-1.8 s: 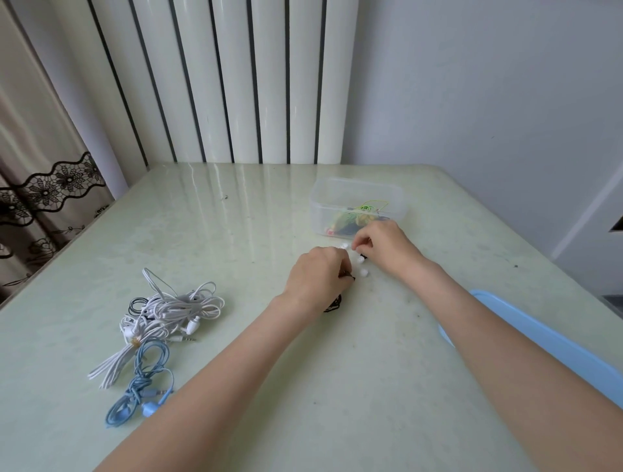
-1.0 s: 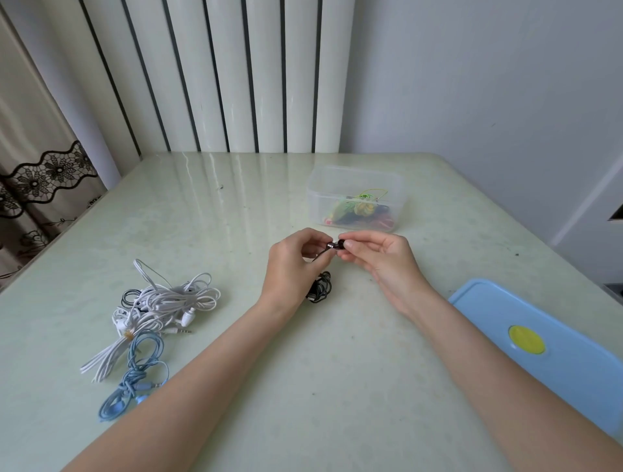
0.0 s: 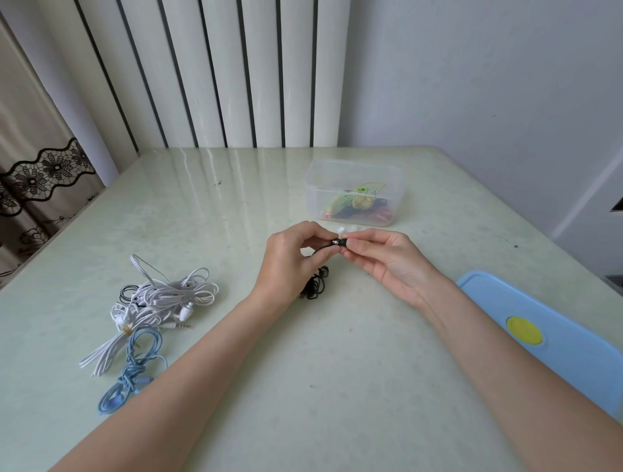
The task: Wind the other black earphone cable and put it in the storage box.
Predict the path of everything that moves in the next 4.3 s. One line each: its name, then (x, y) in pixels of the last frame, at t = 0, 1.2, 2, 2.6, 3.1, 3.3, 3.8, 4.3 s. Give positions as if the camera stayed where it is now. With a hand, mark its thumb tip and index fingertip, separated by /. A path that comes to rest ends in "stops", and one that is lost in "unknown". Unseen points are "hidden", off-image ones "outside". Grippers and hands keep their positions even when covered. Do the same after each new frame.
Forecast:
black earphones: (314, 283) (310, 283) (309, 281) (309, 287) (307, 280) (310, 276) (325, 264) (354, 175)
black ear tip: (344, 242) (343, 239) (337, 252) (337, 248) (341, 247) (338, 254) hidden hidden
left hand: (339, 247)/(337, 238) (338, 248)/(336, 241) (341, 258)/(334, 253) (342, 254)/(331, 253) (334, 242)/(329, 239) (307, 235)/(312, 230) (317, 247)/(311, 248) (318, 176)/(318, 162)
right hand: (346, 246)/(344, 239) (346, 240)/(343, 235) (340, 254)/(336, 245) (339, 248)/(334, 246) (343, 247)/(341, 242) (343, 259)/(332, 249) (310, 291)/(308, 253) (366, 179)/(361, 166)

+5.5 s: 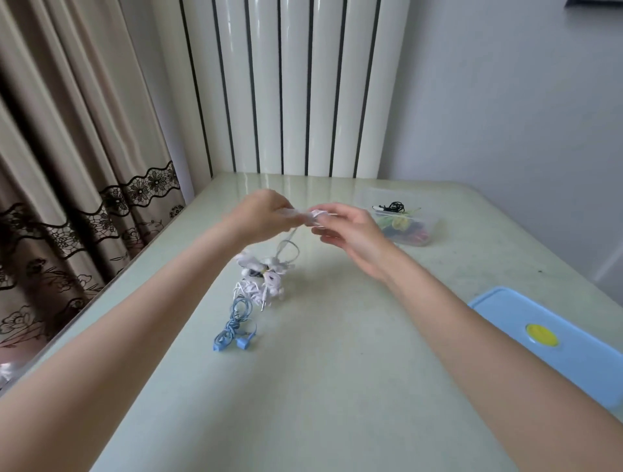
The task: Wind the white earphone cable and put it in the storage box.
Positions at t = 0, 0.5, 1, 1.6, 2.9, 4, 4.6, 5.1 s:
white earphones with grey tie: (306, 216) (341, 174) (309, 156) (270, 157) (384, 275) (371, 262) (378, 276) (373, 262)
white earphones with grey tie: hidden (326, 279) (316, 248) (318, 256) hidden hidden (310, 282) (310, 282)
white ear tip: hidden hidden hidden hidden hidden (391, 250) (393, 264) (391, 263)
left hand: (312, 212)/(297, 224) (336, 175)/(345, 183) (309, 152)/(312, 160) (272, 157)/(275, 167) (361, 247)/(367, 235) (374, 262)/(381, 262) (389, 283)/(386, 270) (381, 263)/(380, 256)
right hand: (315, 218)/(307, 214) (328, 264)/(324, 263) (312, 218)/(310, 224) (327, 239)/(322, 232) (384, 269)/(386, 271) (393, 250)/(384, 247) (394, 268)/(391, 263) (389, 264)/(397, 260)

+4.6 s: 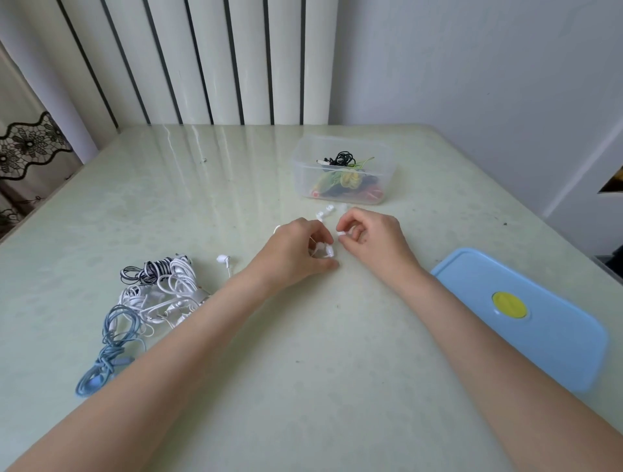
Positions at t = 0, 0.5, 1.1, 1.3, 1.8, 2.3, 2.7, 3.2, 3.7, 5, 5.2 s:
white earphones with grey tie: (323, 250) (315, 234) (320, 234) (315, 236) (320, 238) (318, 230) (316, 230) (316, 229) (314, 234) (322, 218) (346, 159)
white ear tip: (341, 234) (338, 234) (331, 234) (323, 234) (333, 233) (325, 228) (326, 229) (327, 228) (330, 232) hidden hidden
left hand: (336, 260)/(332, 243) (324, 236)/(322, 227) (328, 235)/(328, 231) (327, 238)/(323, 233) (324, 242)/(327, 231) (319, 230)/(317, 223) (321, 232)/(323, 223) (329, 226)/(319, 214) (327, 230)/(320, 222) (293, 200)/(297, 187) (291, 205)/(298, 194)
right hand: (342, 238)/(339, 233) (336, 234)/(344, 230) (332, 230)/(333, 228) (325, 232)/(327, 231) (336, 230)/(333, 223) (328, 229)/(327, 220) (330, 229)/(327, 222) (331, 229)/(330, 222) (337, 232)/(333, 225) (336, 214)/(333, 215) (359, 154)/(357, 152)

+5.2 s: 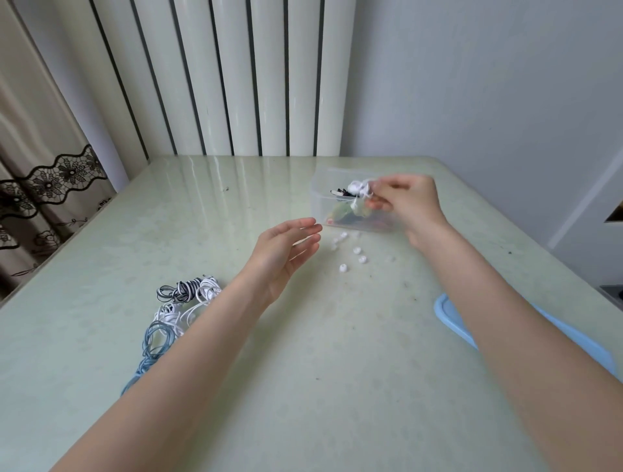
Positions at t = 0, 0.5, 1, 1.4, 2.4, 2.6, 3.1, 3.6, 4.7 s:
white earphones with grey tie: (359, 191) (327, 190) stops
white earphones with grey tie: (232, 320) (232, 320) (189, 342) (259, 228) (309, 266) (308, 265) (310, 265) (333, 248) (325, 256)
white ear tip: (344, 268) (344, 268) (344, 268) (344, 268) (344, 268) (342, 267) (337, 264) (350, 249) (346, 254)
left hand: (310, 233)/(317, 223) (313, 225)/(326, 227) (218, 275)/(238, 279) (276, 220)/(292, 219) (309, 283)/(313, 287) (297, 278)/(305, 274) (337, 294)/(329, 277) (334, 253)/(343, 253) (337, 259)/(345, 249)
right hand: (372, 188)/(370, 186) (342, 195)/(336, 198) (225, 333)/(234, 290) (290, 202)/(287, 204) (327, 245)/(321, 234) (340, 269)/(343, 269) (336, 268)/(339, 259) (351, 253)/(348, 246) (348, 254)/(343, 249)

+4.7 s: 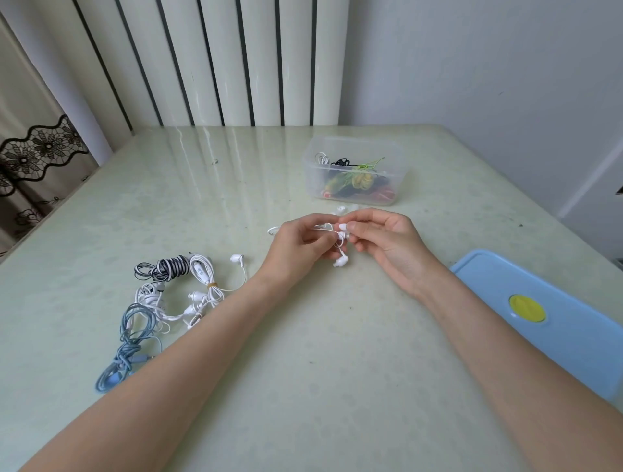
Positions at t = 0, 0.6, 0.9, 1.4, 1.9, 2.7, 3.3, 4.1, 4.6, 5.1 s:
white earphones with grey tie: (317, 230) (320, 229) (319, 230) (315, 228) (326, 238) (295, 236) (319, 246) (317, 247) (319, 243) (301, 240)
white ear tip: hidden hidden hidden (360, 234) (355, 230) (358, 226) (346, 225) (341, 230) (338, 233) hidden
left hand: (333, 234)/(343, 223) (338, 233)/(339, 227) (339, 234)/(338, 229) (325, 229)/(326, 226) (344, 246)/(342, 237) (352, 270)/(377, 276) (330, 228)/(334, 223) (335, 233)/(330, 227) (330, 234)/(329, 228) (294, 246)/(294, 227)
right hand: (346, 228)/(340, 223) (349, 226)/(345, 221) (348, 228)/(345, 222) (388, 210)/(379, 207) (357, 232)/(355, 229) (363, 228)/(360, 224) (347, 229)/(342, 222) (344, 231)/(336, 222) (345, 233)/(336, 223) (338, 256)/(336, 245)

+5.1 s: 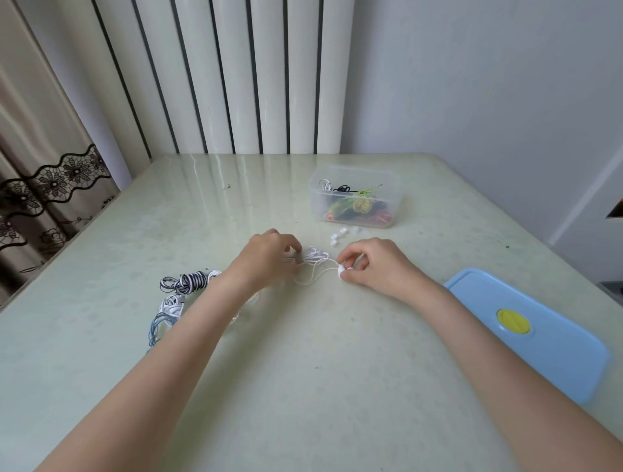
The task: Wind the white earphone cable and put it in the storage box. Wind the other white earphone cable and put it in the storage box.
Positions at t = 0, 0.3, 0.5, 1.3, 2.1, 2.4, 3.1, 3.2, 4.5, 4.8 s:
white earphones with grey tie: (310, 257) (331, 246) (344, 194) (353, 184) (359, 181) stops
white earphones with yellow band: (214, 276) (214, 276) (214, 276) (214, 276) (214, 276) (206, 323) (347, 266) (349, 265) (347, 260) (348, 260)
left hand: (300, 264)/(300, 247) (319, 253)/(320, 245) (328, 197)/(333, 189) (305, 211)/(318, 212) (265, 255)/(275, 256) (242, 277)/(262, 278) (323, 240)/(331, 241) (327, 244)/(329, 238) (333, 246)/(335, 237) (334, 246)/(335, 238)
right hand: (340, 273)/(338, 263) (331, 268)/(318, 237) (345, 215)/(347, 197) (366, 200)/(350, 205) (368, 166)/(356, 164) (328, 217)/(313, 222) (340, 237)/(335, 233) (340, 242)/(340, 233) stops

